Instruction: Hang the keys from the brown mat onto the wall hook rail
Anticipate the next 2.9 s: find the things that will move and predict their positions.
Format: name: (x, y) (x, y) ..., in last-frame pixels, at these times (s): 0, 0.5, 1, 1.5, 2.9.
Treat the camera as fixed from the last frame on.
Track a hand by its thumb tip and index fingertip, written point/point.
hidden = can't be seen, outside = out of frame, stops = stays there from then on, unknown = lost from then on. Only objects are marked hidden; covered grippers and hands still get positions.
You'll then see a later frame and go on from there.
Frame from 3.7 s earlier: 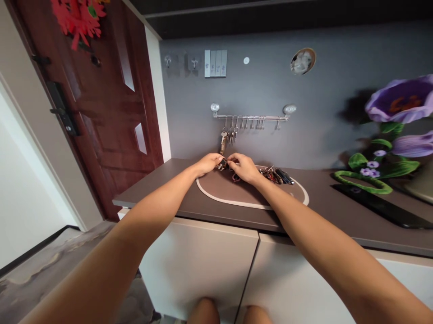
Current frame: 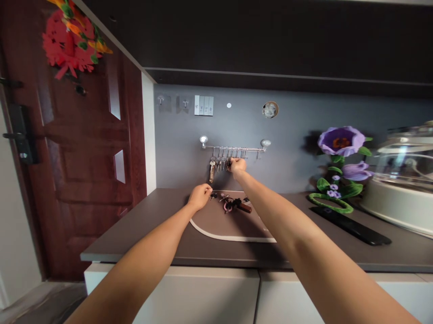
left hand: (211, 189)/(212, 192) (211, 192)/(212, 191) (214, 199)/(214, 195) (213, 198)/(215, 195) (211, 196)/(212, 200)

